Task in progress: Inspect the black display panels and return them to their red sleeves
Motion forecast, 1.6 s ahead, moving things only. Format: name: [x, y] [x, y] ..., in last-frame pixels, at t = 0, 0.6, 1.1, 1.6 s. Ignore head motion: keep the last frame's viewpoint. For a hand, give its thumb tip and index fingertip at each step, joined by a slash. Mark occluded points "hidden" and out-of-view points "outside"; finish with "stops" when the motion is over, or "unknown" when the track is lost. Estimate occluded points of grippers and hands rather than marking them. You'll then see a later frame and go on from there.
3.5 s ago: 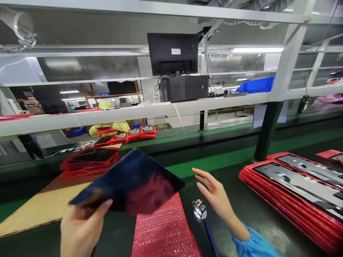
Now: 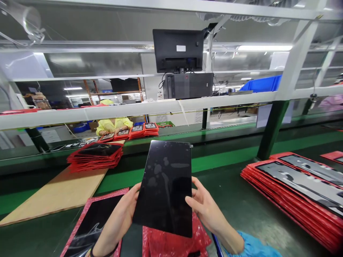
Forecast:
black display panel: [166, 187] [160, 208] [169, 177] [183, 172]
left hand: [139, 188]/[146, 183] [146, 181]/[151, 170] [185, 225]/[194, 218] unknown
right hand: [187, 199]/[185, 180] [195, 183]/[181, 194] [200, 179]/[177, 171] [209, 183]/[193, 172]

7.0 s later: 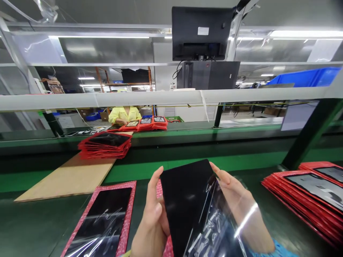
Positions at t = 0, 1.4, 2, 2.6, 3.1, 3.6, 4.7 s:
black display panel: [196, 211] [200, 225] [180, 227] [180, 231] [182, 233] [180, 237] [102, 229]
red bubble-wrap sleeve: [163, 214] [163, 214] [163, 214] [163, 214] [163, 214] [196, 256] [108, 226]
left hand: [163, 197]/[156, 167] [170, 177]/[163, 161] [158, 189]/[156, 182] [152, 198]/[150, 194] [157, 205]/[157, 210] [161, 206]/[160, 202] [97, 223]/[96, 215]
right hand: [221, 181]/[229, 187] [204, 177]/[209, 158] [212, 197]/[210, 195] [219, 198]/[215, 192] [200, 226]/[203, 231] [200, 238]/[205, 233] [242, 247]/[221, 240]

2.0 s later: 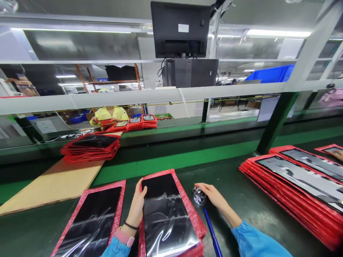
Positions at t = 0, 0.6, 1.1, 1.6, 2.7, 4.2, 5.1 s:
black display panel: [167, 214] [167, 218] [169, 219] [166, 222] [91, 227] [89, 204] [89, 204]
red bubble-wrap sleeve: [169, 213] [169, 213] [169, 213] [167, 221] [96, 223] [88, 200] [88, 200]
black display panel: hidden hidden hidden hidden [169, 217] [161, 184] [155, 181]
blue pen: [212, 233] [212, 233] [212, 233] [212, 233] [212, 235] [222, 216] [236, 197]
left hand: [146, 183]/[144, 177] [140, 192]/[139, 189] [146, 198]/[145, 203] [148, 198]/[148, 195] [86, 222]/[84, 216] [150, 176]/[143, 162] [135, 170]/[125, 159]
right hand: [196, 184]/[194, 183] [200, 184]/[198, 180] [184, 211]/[187, 214] [183, 220]/[188, 215] [219, 222]/[202, 219] [183, 199]/[190, 201] [219, 173]/[201, 171]

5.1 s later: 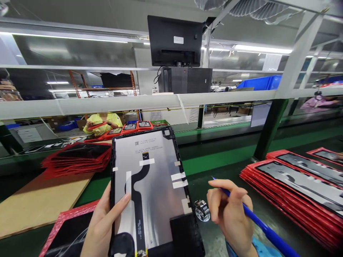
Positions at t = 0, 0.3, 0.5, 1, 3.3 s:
black display panel: [153, 196] [151, 197] [156, 195] [165, 197] [162, 193]
blue pen: [256, 219] [243, 233] [240, 236] [232, 222] [224, 221]
left hand: [130, 186]/[118, 172] [130, 190]/[116, 174] [135, 194]/[121, 174] [143, 192]/[133, 173] [109, 190]/[111, 186]
right hand: [230, 186]/[207, 185] [192, 200]/[185, 203] [189, 201]/[197, 216] [187, 188]/[192, 201] [199, 214]/[181, 189]

